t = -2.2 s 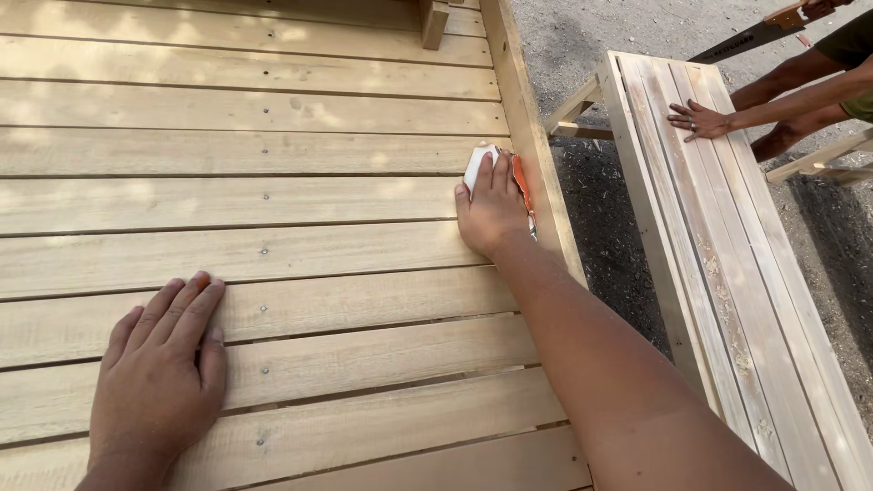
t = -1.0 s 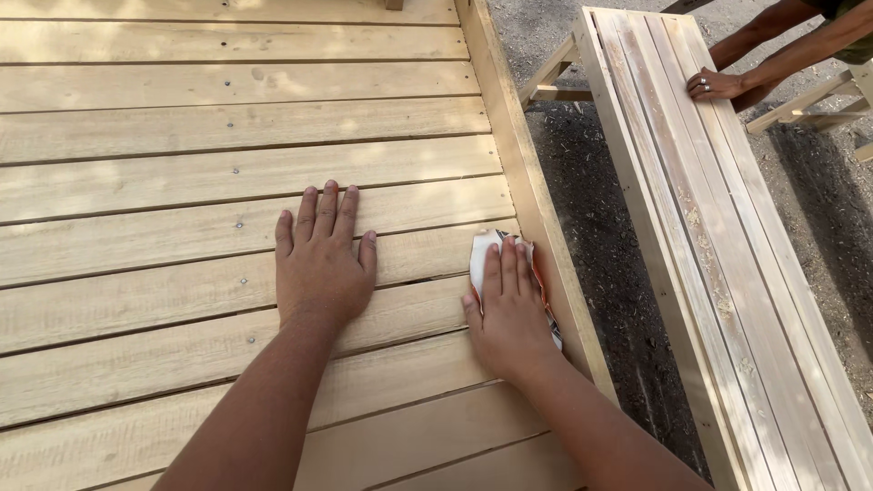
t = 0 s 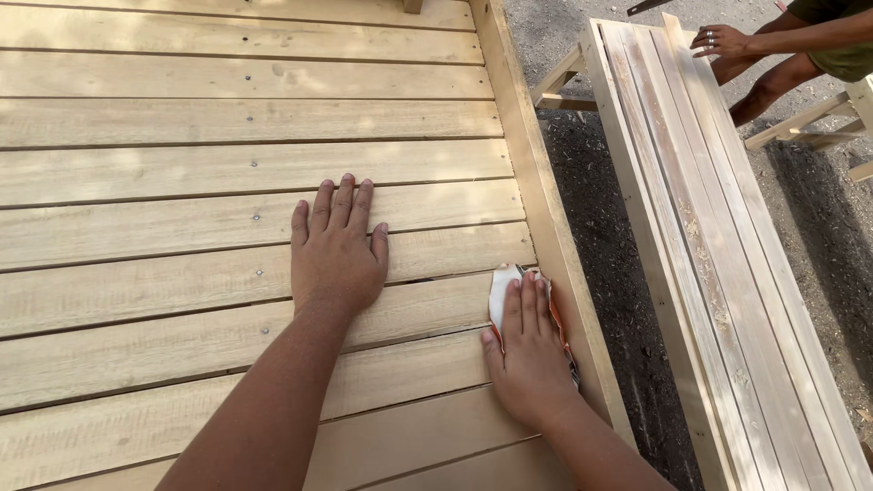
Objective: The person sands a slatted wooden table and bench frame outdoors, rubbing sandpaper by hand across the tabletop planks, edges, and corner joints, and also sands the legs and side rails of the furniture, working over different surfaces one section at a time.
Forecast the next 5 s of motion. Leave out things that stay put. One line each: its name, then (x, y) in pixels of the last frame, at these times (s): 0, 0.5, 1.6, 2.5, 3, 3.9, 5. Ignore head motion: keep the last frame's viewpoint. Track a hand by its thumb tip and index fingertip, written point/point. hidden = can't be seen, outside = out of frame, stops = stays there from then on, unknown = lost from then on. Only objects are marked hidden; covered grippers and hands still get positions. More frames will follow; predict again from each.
white and orange sandpaper sheet: (524, 304) (488, 160) (486, 149) (489, 144) (559, 443) (499, 237) (508, 262)
right hand: (487, 328)/(521, 280) (455, 171)/(484, 137) (450, 161)/(483, 125) (455, 160)/(485, 126) (512, 490)/(547, 415) (458, 239)/(490, 192) (459, 279)/(500, 228)

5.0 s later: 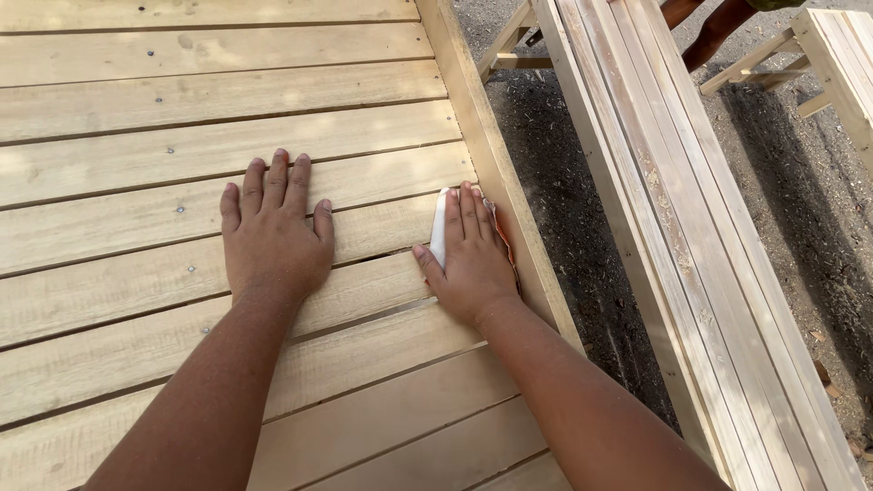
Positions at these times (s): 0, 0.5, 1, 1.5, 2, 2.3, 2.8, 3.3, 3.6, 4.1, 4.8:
white and orange sandpaper sheet: (468, 226) (531, 409) (498, 323) (480, 291) (485, 322) (513, 412) (483, 322) (476, 303) (460, 255) (460, 236) (501, 349)
left hand: (320, 206)/(299, 158) (322, 201)/(300, 152) (316, 200)/(295, 152) (322, 262)/(305, 213) (330, 303)/(319, 250) (327, 303)/(315, 250) (324, 299)/(312, 245) (328, 306)/(315, 252) (329, 307)/(315, 253) (338, 304)/(324, 251) (338, 300)/(325, 247)
right hand: (420, 249)/(457, 192) (480, 432)/(514, 356) (447, 340)/(489, 278) (439, 307)/(472, 251) (445, 329)/(475, 273) (460, 406)/(498, 344) (436, 326)/(469, 267) (438, 305)/(462, 256) (427, 266)/(452, 216) (442, 287)/(453, 247) (470, 391)/(474, 329)

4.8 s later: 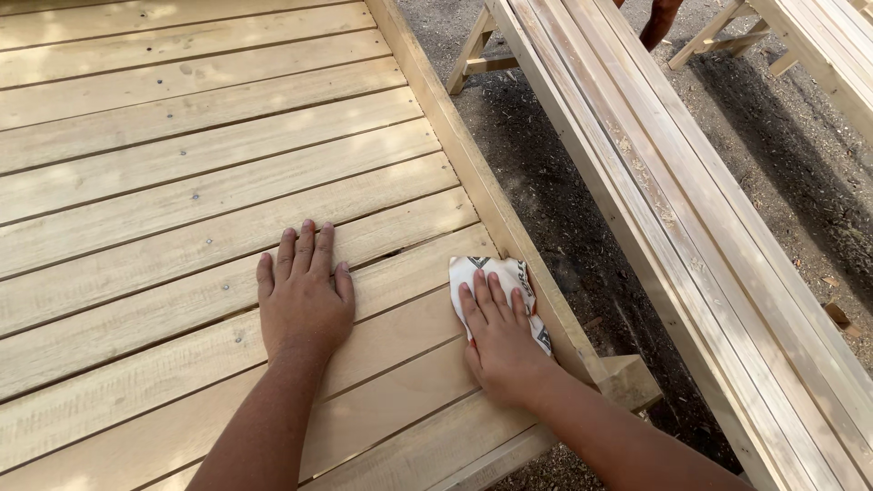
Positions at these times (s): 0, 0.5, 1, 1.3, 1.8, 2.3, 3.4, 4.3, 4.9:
white and orange sandpaper sheet: (494, 297) (467, 242) (399, 99) (430, 155) (521, 328) (432, 151) (479, 298) (442, 223) (443, 297)
left hand: (340, 268)/(323, 225) (344, 276)/(325, 232) (350, 283)/(330, 238) (350, 273)/(331, 229) (347, 268)/(329, 224) (351, 274)/(331, 230) (344, 272)/(326, 227) (353, 273)/(336, 231) (288, 268)/(270, 224)
right hand: (470, 339)/(467, 284) (428, 283)/(454, 222) (372, 123)/(387, 86) (411, 185)/(413, 146) (491, 375)/(509, 315) (401, 187)/(419, 140) (446, 343)/(445, 283) (405, 259)/(400, 215) (381, 357)/(408, 285)

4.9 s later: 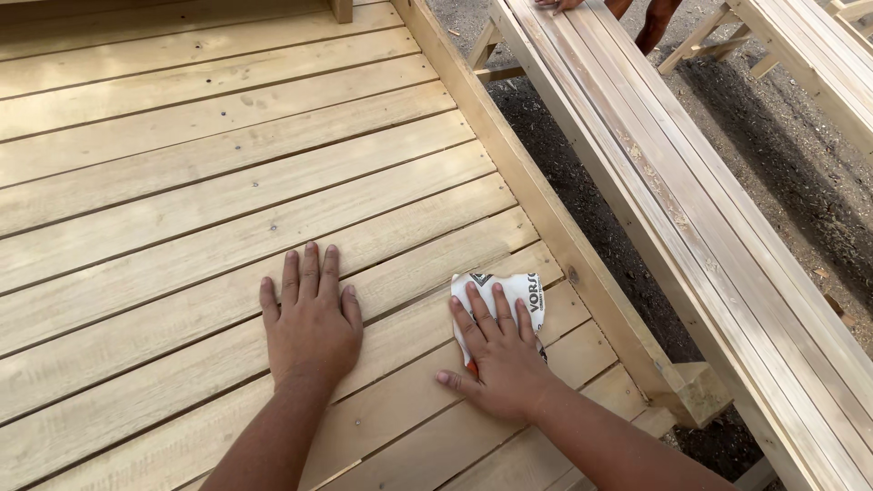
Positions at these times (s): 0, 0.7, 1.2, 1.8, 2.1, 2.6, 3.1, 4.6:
white and orange sandpaper sheet: (496, 312) (457, 254) (431, 240) (434, 297) (423, 326) (339, 192) (463, 415) (431, 111)
left hand: (348, 291)/(327, 248) (351, 291)/(331, 246) (344, 283)/(329, 259) (343, 270)/(333, 251) (273, 299)/(247, 255) (267, 305)/(237, 264) (239, 287)/(213, 250) (454, 282)/(433, 244)
right hand: (442, 374)/(459, 301) (431, 299)/(420, 254) (406, 281)/(392, 241) (413, 356)/(392, 309) (401, 386)/(379, 341) (305, 232)/(290, 194) (438, 463)/(419, 423) (441, 149)/(425, 120)

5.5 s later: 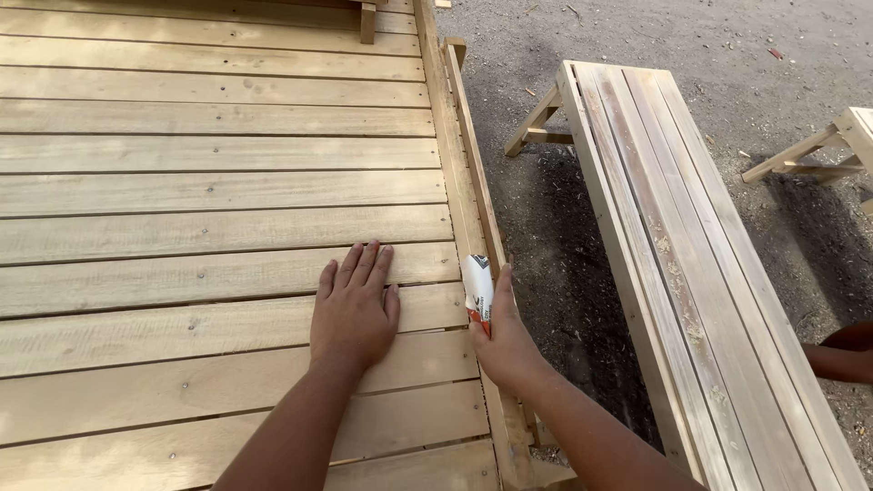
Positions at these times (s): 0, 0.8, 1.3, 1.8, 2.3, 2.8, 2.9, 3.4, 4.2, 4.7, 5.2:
white and orange sandpaper sheet: (479, 291) (463, 172) (447, 107) (486, 325) (478, 280) (451, 101) (450, 105) (490, 330) (458, 147) (457, 164) (487, 363)
left hand: (393, 289)/(386, 247) (402, 305)/(394, 258) (398, 310)/(389, 264) (391, 289)/(386, 246) (395, 298)/(387, 255) (402, 312)/(392, 265) (401, 309)/(393, 263) (396, 287)/(390, 247) (401, 308)/(394, 262) (396, 301)/(390, 256) (389, 288)/(385, 246)
right hand: (479, 325)/(513, 262) (459, 196)/(480, 194) (444, 133)/(465, 126) (484, 362)/(503, 359) (475, 306)/(496, 305) (445, 123)/(468, 115) (446, 131)/(469, 122) (488, 368)/(509, 363) (454, 175)/(476, 168) (455, 194)/(477, 185) (486, 405)/(507, 399)

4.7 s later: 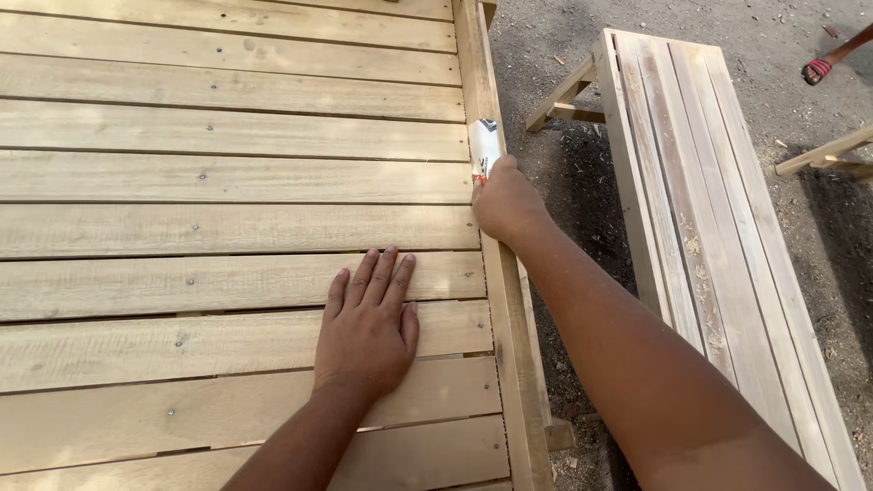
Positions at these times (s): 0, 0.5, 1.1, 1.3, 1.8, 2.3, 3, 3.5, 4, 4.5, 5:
white and orange sandpaper sheet: (484, 150) (506, 380) (477, 122) (474, 85) (493, 285) (508, 350) (473, 101) (491, 336) (549, 421) (539, 406) (523, 427)
left hand: (411, 306)/(406, 254) (403, 290)/(400, 242) (408, 320)/(403, 268) (409, 321)/(403, 269) (403, 296)/(400, 247) (404, 296)/(402, 249) (410, 314)/(403, 262) (396, 296)/(394, 252) (377, 417)/(393, 358) (420, 469)/(421, 409) (456, 449)/(451, 387)
right hand: (480, 184)/(504, 175) (503, 426)/(524, 420) (475, 158)/(496, 152) (468, 117)/(491, 107) (489, 326)/(509, 320) (502, 383)/(524, 385) (471, 143)/(496, 88) (500, 360)/(509, 298) (557, 449)/(554, 414) (532, 403)/(533, 386) (520, 444)/(523, 444)

